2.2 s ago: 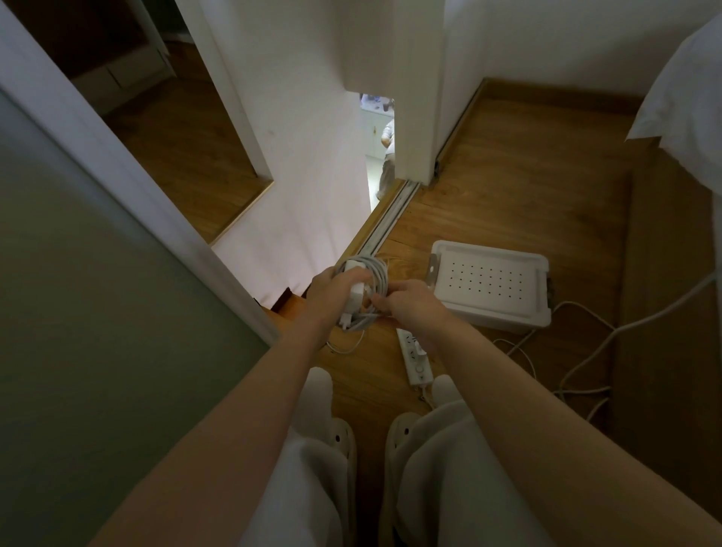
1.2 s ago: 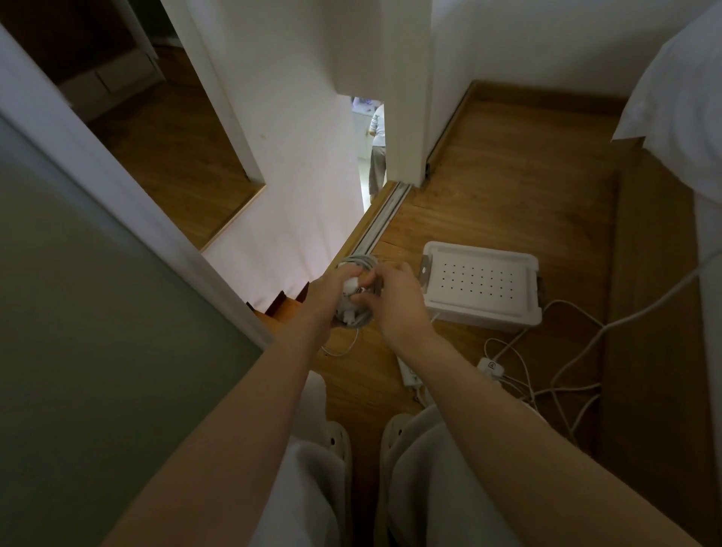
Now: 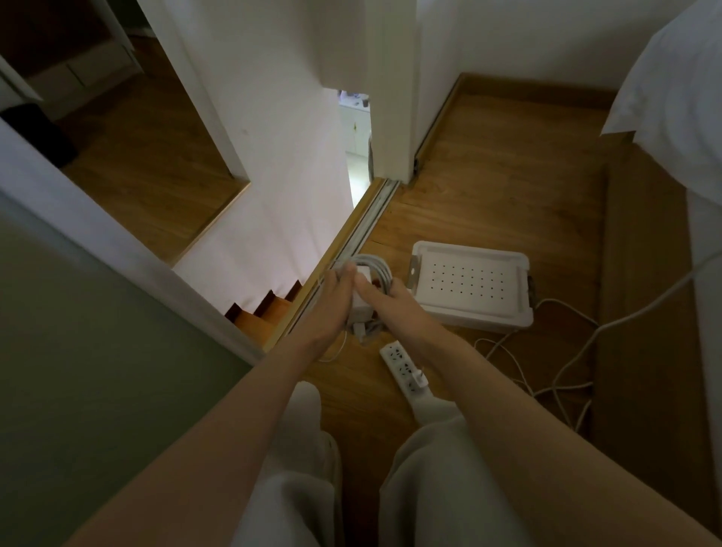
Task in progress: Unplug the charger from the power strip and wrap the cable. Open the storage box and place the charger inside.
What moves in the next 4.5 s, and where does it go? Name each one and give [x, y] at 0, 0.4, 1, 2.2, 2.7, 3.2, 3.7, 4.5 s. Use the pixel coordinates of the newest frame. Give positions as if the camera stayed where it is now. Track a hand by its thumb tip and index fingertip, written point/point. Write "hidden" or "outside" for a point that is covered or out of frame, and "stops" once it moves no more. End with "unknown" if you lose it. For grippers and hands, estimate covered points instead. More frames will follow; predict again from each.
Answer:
white charger with coiled cable: [365, 292] [436, 294] [466, 285] [549, 286] [549, 286] [562, 256] [470, 284] [432, 296]
white perforated box lid: [469, 282] [469, 282] [466, 278] [467, 283] [470, 277] [469, 241] [413, 236] [409, 242]
white plastic storage box: [469, 305] [469, 305] [468, 293] [466, 295] [467, 289] [510, 278] stops
left hand: [351, 261]/[356, 266] [408, 287]/[403, 275] [419, 282]/[408, 272] [476, 320]/[480, 296] [467, 311]/[477, 298] [458, 282]/[459, 273] [419, 258]/[414, 252] [399, 260]/[409, 245]
right hand: [357, 267]/[347, 284] [423, 296]/[442, 284] [466, 289]/[473, 267] [527, 287]/[555, 276] [530, 283]/[558, 277] [540, 249]/[571, 247] [460, 280]/[479, 280] [436, 287]/[443, 296]

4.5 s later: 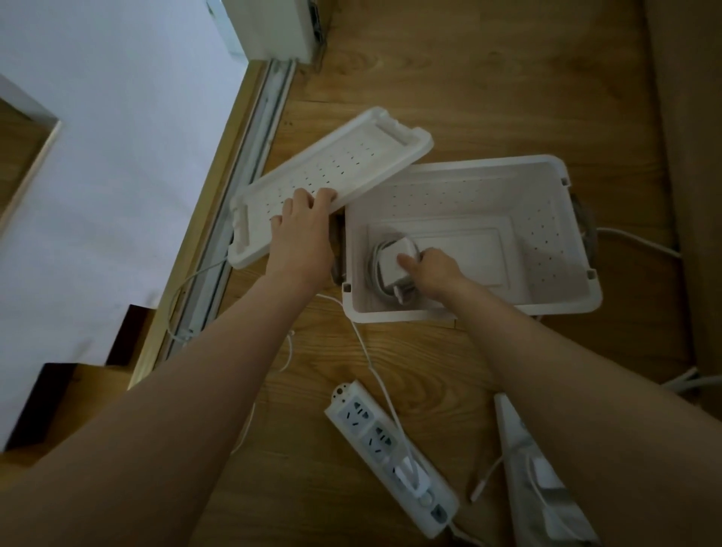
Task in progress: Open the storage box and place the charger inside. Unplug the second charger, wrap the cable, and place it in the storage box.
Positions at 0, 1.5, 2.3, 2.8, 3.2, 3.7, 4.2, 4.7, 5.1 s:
white charger with coiled cable: [395, 266] [466, 230] stops
white perforated box lid: [327, 180] [323, 246] stops
white charger with long cable: [412, 476] [412, 476] [448, 429] [438, 433] [456, 414] [441, 464] hidden hidden hidden
small white power strip: [391, 458] [391, 458] [414, 423] [410, 418] [418, 426] [429, 468] stops
left hand: [315, 226]/[329, 188] [343, 333]/[361, 314] [407, 425]/[417, 377] [428, 445]/[419, 377] [416, 445]/[413, 381] [497, 467]/[449, 397] unknown
right hand: [399, 256]/[414, 265] [443, 345]/[414, 325] [427, 439]/[426, 409] [418, 430]/[430, 423] [430, 414]/[450, 405] [432, 391]/[413, 414] unknown

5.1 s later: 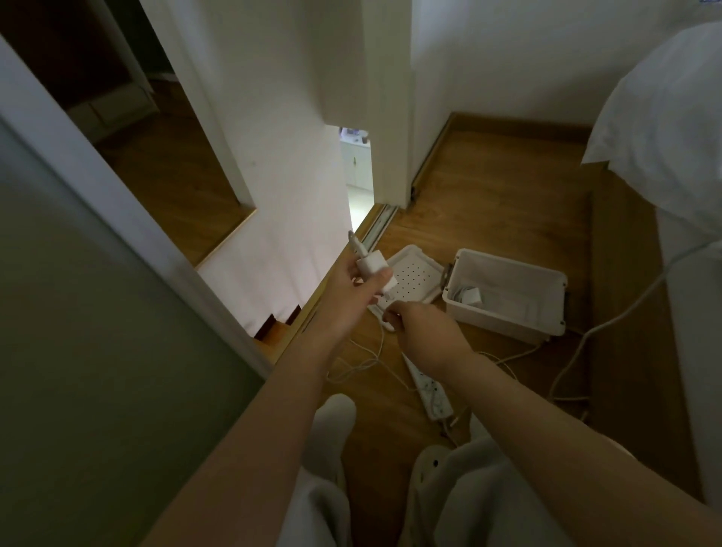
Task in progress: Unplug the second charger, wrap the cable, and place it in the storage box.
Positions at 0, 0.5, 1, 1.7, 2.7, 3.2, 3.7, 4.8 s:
white charger with long cable: [376, 271] [351, 267] [361, 284] [378, 298] [370, 260] [351, 269] [376, 309] [348, 254]
left hand: [387, 263]/[374, 249] [351, 256]/[353, 258] [361, 278]/[353, 269] [370, 301]/[380, 279] [366, 259]/[374, 246] [349, 263]/[336, 253] [365, 313]/[378, 292] [348, 260]/[352, 243]
right hand: [387, 308]/[383, 309] [376, 311]/[373, 323] [375, 307]/[376, 314] [388, 289]/[399, 296] [401, 294]/[397, 313] [387, 292]/[387, 300] [388, 286]/[400, 288] [394, 281]/[382, 289]

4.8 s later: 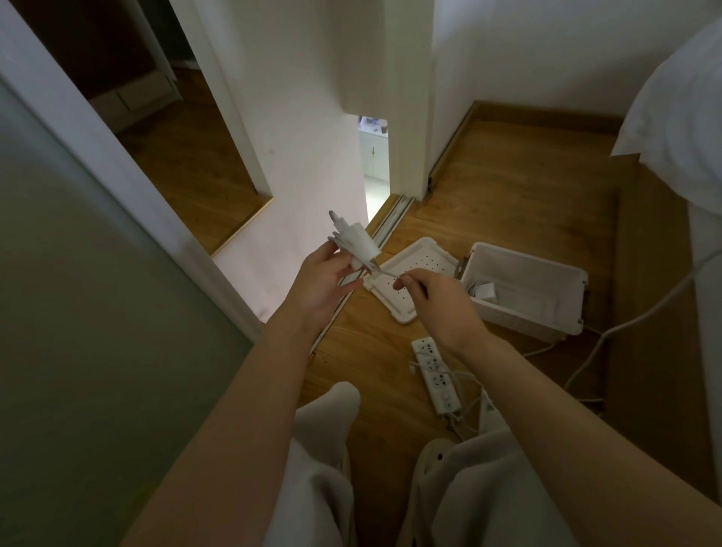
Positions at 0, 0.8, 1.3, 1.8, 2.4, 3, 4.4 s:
white charger with long cable: [358, 242] [334, 273] [356, 284] [398, 315] [410, 278] [366, 259] [396, 282]
left hand: [358, 248]/[362, 231] [332, 270]/[333, 268] [348, 276]/[349, 272] [396, 307]/[410, 297] [409, 280]/[424, 257] [365, 251]/[362, 250] [394, 285]/[413, 264]
right hand: [404, 271]/[392, 279] [386, 301]/[380, 307] [395, 289]/[392, 294] [421, 273]/[425, 276] [423, 281]/[419, 305] [394, 301]/[381, 305] [416, 298]/[413, 312]

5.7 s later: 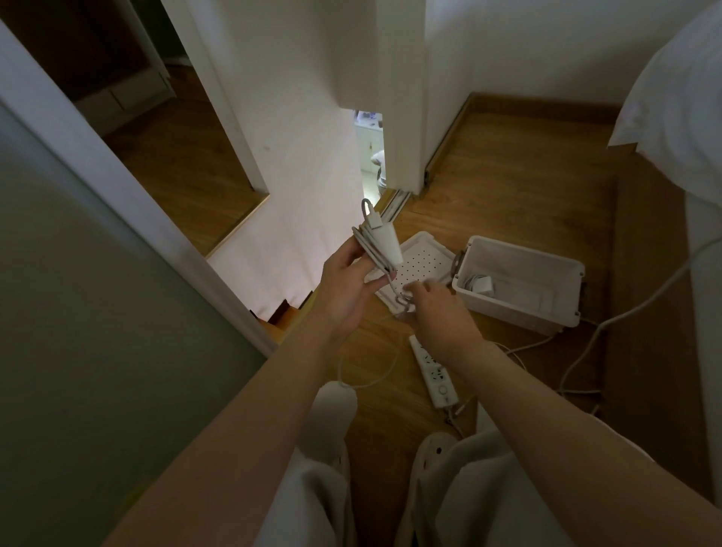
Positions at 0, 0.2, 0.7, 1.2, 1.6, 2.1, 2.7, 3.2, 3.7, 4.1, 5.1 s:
white charger with long cable: [381, 241] [387, 247] [384, 243] [366, 265] [397, 314] [398, 290] [394, 251] [381, 241] [381, 248] [397, 248] [398, 299]
left hand: [383, 255]/[383, 231] [389, 258]/[385, 231] [385, 246]/[387, 225] [359, 261]/[360, 254] [385, 313]/[402, 302] [396, 294]/[413, 272] [395, 262]/[400, 237] [384, 248]/[388, 228] [386, 254]/[391, 237] [398, 257]/[400, 231] [377, 302]/[386, 297]
right hand: [400, 309]/[402, 280] [389, 294]/[398, 245] [400, 298]/[395, 287] [392, 289]/[394, 286] [414, 288]/[412, 281] [420, 290]/[404, 284] [392, 287]/[389, 282] [409, 291]/[398, 279] [447, 298]/[427, 262] [402, 301]/[399, 283] [426, 327]/[427, 318]

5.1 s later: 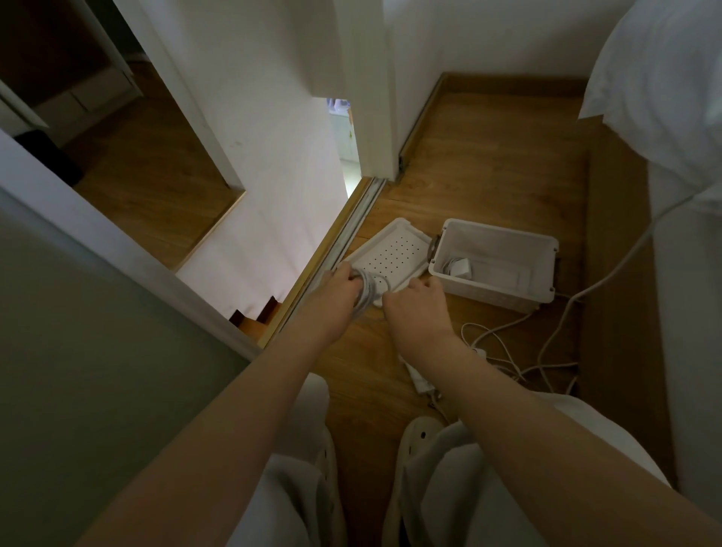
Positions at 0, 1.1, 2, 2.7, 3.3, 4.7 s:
white charger with long cable: [363, 289] [341, 297] [315, 238] [335, 296] [375, 290] [356, 304]
left hand: [343, 294]/[354, 287] [338, 301]/[361, 283] [321, 241]/[323, 225] [326, 300]/[340, 279] [369, 299]/[385, 281] [339, 309]/[360, 290]
right hand: [392, 315]/[393, 306] [371, 271]/[369, 267] [382, 315]/[353, 286] [388, 297]/[378, 289] [411, 283]/[389, 270] [390, 293]/[370, 278]

